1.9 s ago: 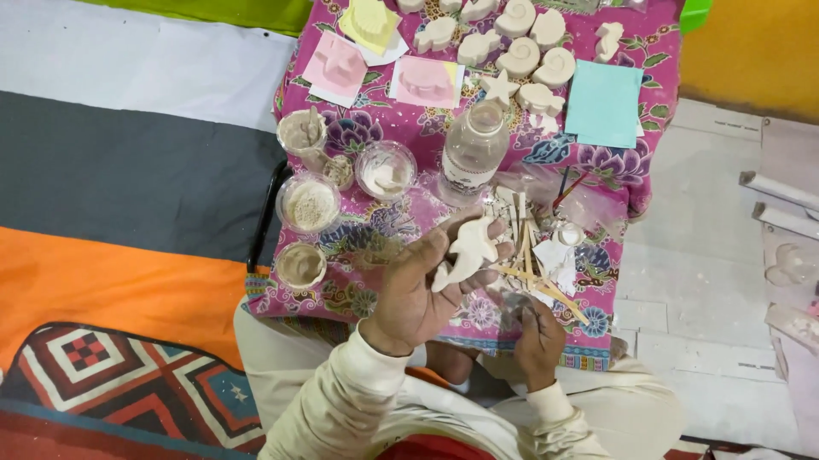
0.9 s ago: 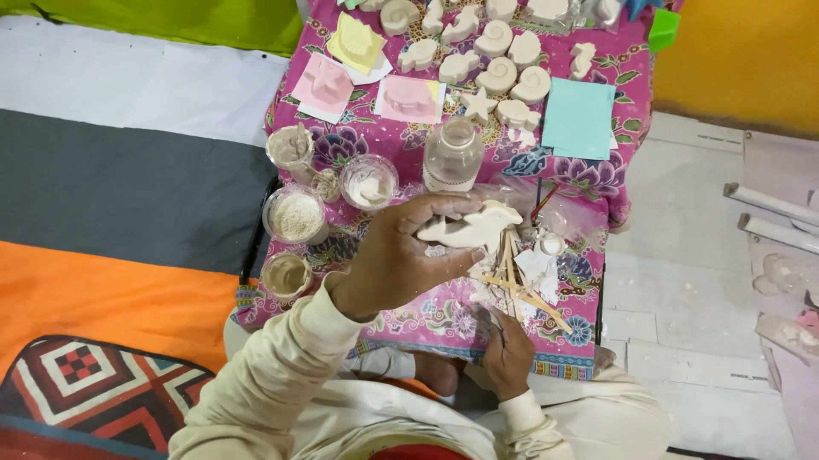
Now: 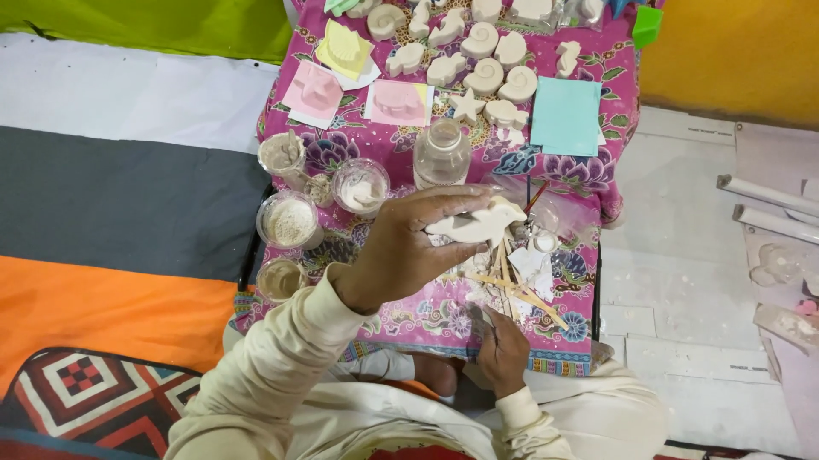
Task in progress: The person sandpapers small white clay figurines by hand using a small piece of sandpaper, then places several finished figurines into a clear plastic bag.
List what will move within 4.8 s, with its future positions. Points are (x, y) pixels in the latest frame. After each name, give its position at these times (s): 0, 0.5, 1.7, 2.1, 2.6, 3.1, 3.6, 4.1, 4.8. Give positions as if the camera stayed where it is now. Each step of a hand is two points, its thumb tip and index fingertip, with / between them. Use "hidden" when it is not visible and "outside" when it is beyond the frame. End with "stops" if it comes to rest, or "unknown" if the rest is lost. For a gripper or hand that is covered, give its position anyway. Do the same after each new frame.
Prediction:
white clay dolphin figurine: (480, 224) (479, 223) (468, 284) (448, 301) (469, 306) (478, 298) (473, 296) (485, 304) (496, 312)
small gray piece of sandpaper: (481, 319) (481, 318) (514, 319) (539, 331) (524, 305) (506, 314) (528, 307) (530, 338) (520, 303)
left hand: (480, 255)/(488, 202) (478, 251)/(487, 202) (454, 309)/(461, 256) (431, 289)/(452, 261) (454, 301)/(481, 261) (478, 325)/(476, 264) (471, 310)/(472, 260) (489, 335)/(485, 269) (501, 343)/(504, 283)
right hand: (486, 327)/(484, 307) (486, 327)/(483, 306) (525, 323)/(519, 296) (517, 349)/(529, 317) (502, 330)/(509, 298) (510, 360)/(486, 327) (544, 329)/(532, 302) (531, 333)/(539, 277) (518, 296)/(540, 302)

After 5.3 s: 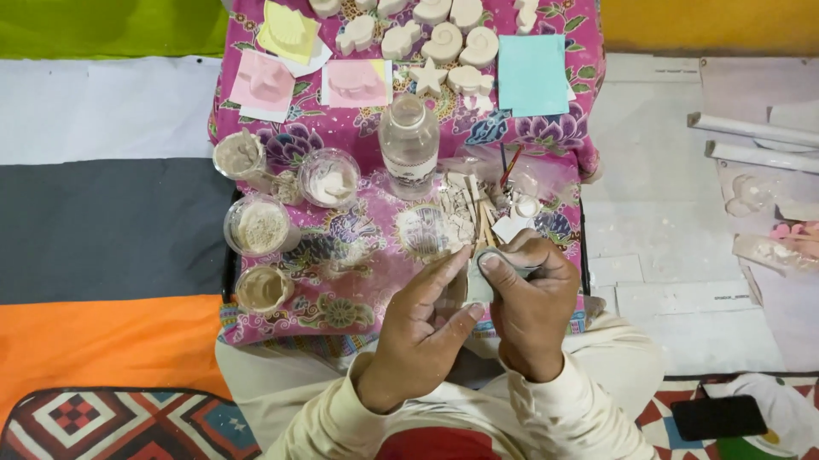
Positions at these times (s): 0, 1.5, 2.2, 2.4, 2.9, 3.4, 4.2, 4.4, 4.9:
white clay dolphin figurine: (463, 281) (439, 280) (467, 288) (469, 292) (462, 287) (465, 287) (448, 296) (452, 289) (459, 291)
small gray piece of sandpaper: (488, 275) (519, 269) (485, 307) (495, 307) (495, 295) (488, 295) (529, 253) (499, 293) (516, 257)
left hand: (476, 316)/(473, 251) (457, 312)/(455, 245) (467, 321)/(466, 264) (471, 322)/(476, 266) (471, 317)/(467, 260) (472, 325)/(470, 263) (435, 294)/(458, 248) (445, 300)/(458, 250) (457, 305)/(464, 256)
right hand: (486, 264)/(508, 271) (520, 267)/(534, 255) (481, 297)/(508, 294) (498, 287)/(519, 282) (496, 278)/(515, 272) (497, 275)/(512, 279) (525, 260)/(542, 228) (506, 289)/(524, 274) (517, 254)/(533, 243)

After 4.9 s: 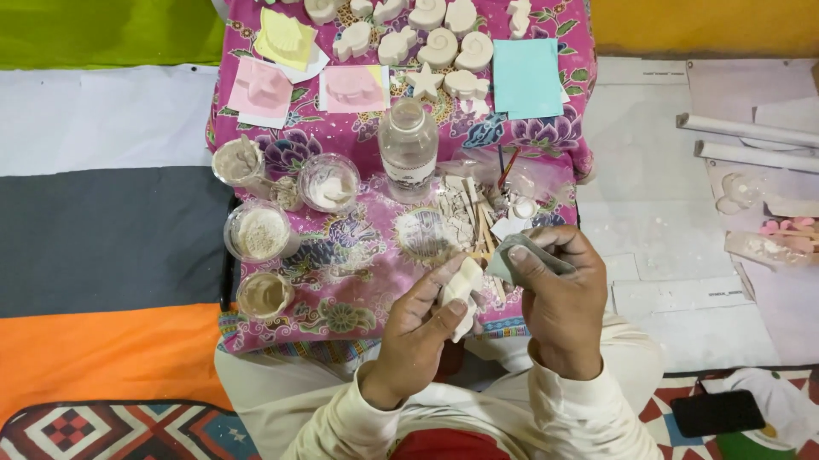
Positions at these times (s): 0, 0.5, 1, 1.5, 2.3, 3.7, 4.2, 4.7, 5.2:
white clay dolphin figurine: (462, 294) (453, 296) (460, 296) (460, 304) (460, 307) (434, 226) (441, 213) (437, 219) (433, 227)
small gray piece of sandpaper: (517, 258) (491, 315) (495, 318) (488, 325) (491, 313) (502, 289) stops
left hand: (460, 308)/(466, 259) (476, 313)/(468, 259) (477, 319)/(469, 263) (470, 328)/(470, 269) (468, 330)/(476, 264) (417, 241)/(426, 197) (436, 243)/(409, 207) (435, 241)/(412, 202) (432, 250)/(404, 215)
right hand: (519, 256)/(534, 244) (484, 302)/(498, 297) (480, 307)/(501, 310) (476, 310)/(506, 320) (486, 298)/(510, 310) (504, 278)/(509, 282) (500, 280)/(506, 284) (502, 275)/(505, 282) (504, 274)/(506, 280)

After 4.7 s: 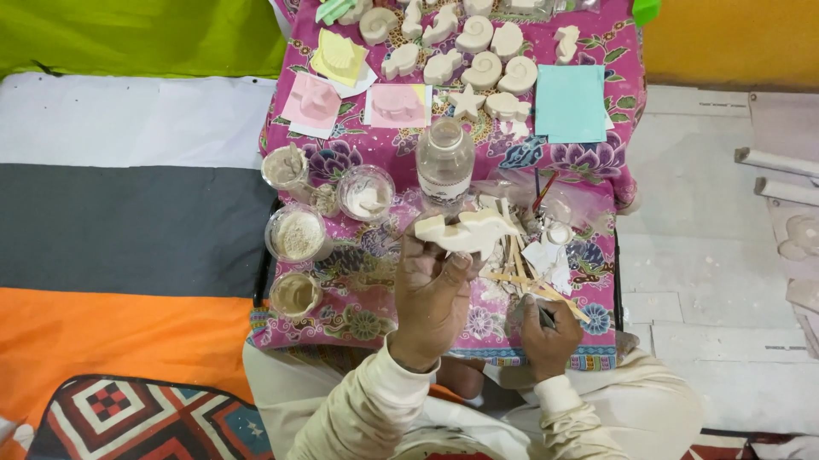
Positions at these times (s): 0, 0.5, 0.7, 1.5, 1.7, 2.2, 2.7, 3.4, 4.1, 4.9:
white clay dolphin figurine: (467, 234) (462, 240) (463, 241) (469, 254) (470, 254) (468, 260) (457, 276) (473, 291) (454, 300) (444, 300)
small gray piece of sandpaper: (530, 314) (530, 315) (529, 314) (529, 314) (529, 314) (541, 302) (536, 293) (540, 316) (508, 300) (486, 294)
left hand: (463, 254)/(444, 215) (460, 263)/(436, 227) (460, 265)/(438, 230) (483, 275)/(458, 234) (478, 275)/(455, 236) (471, 285)/(446, 242) (457, 302)/(439, 253) (471, 318)/(462, 268) (483, 294)/(470, 275) (484, 298)/(458, 286)
right hand: (532, 297)/(535, 305) (535, 296)/(536, 302) (533, 296)/(536, 303) (534, 298)/(536, 304) (533, 298)/(536, 304) (546, 306)/(561, 291) (553, 297)/(584, 275) (564, 327)/(561, 314) (528, 297)/(530, 296) (499, 312)/(510, 306)

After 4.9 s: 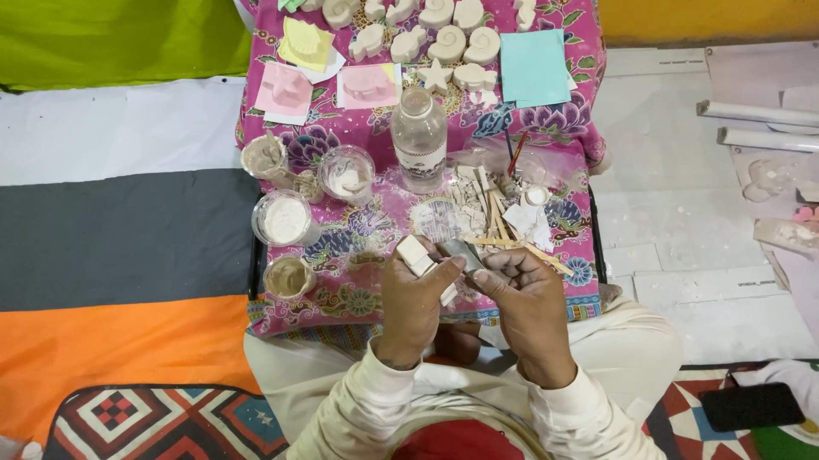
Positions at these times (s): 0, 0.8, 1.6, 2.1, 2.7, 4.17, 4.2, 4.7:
white clay dolphin figurine: (424, 264) (430, 267) (449, 275) (451, 277) (447, 266) (452, 291) (452, 291) (467, 301)
small gray piece of sandpaper: (463, 256) (475, 246) (496, 262) (502, 262) (509, 238) (465, 310) (467, 310) (487, 316)
left hand: (460, 257)/(436, 251) (470, 264)/(448, 260) (480, 286)/(472, 277) (479, 288)/(471, 281) (477, 285)/(458, 250) (471, 294)/(435, 269) (469, 294)/(438, 272) (483, 304)/(460, 279)
right hand: (476, 270)/(487, 264) (485, 270)/(487, 262) (473, 264)/(477, 273) (481, 257)/(482, 264) (501, 258)/(500, 251) (480, 327)/(503, 284) (482, 328)/(505, 284) (475, 349)/(482, 323)

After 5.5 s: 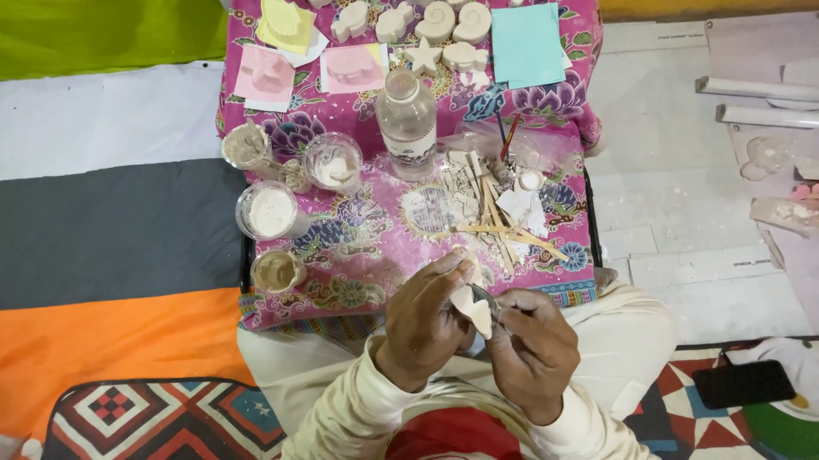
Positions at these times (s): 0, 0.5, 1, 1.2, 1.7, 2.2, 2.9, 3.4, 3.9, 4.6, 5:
white clay dolphin figurine: (471, 302) (475, 307) (472, 301) (455, 288) (449, 271) (460, 260) (487, 272) (494, 279) (502, 281) (505, 286) (508, 288)
small gray piece of sandpaper: (486, 302) (489, 300) (492, 299) (495, 321) (532, 301) (530, 299) (530, 265) (533, 268) (523, 293) (522, 301) (528, 297)
left hand: (481, 295)/(460, 272) (466, 296)/(465, 281) (470, 290)/(467, 275) (468, 292)/(431, 266) (473, 284)/(423, 253) (476, 297)/(449, 233) (480, 308)/(479, 254) (480, 314)/(482, 259) (488, 316)/(490, 266) (491, 317)/(493, 272) (492, 318)/(492, 274)
right hand: (488, 321)/(493, 310) (496, 321)/(498, 296) (494, 310)/(503, 296) (494, 333)/(503, 324) (525, 318)/(544, 312) (530, 306)/(547, 300) (538, 266)/(555, 263) (523, 269)/(541, 247) (523, 278)/(557, 251) (526, 284)/(563, 261) (531, 282)/(569, 261)

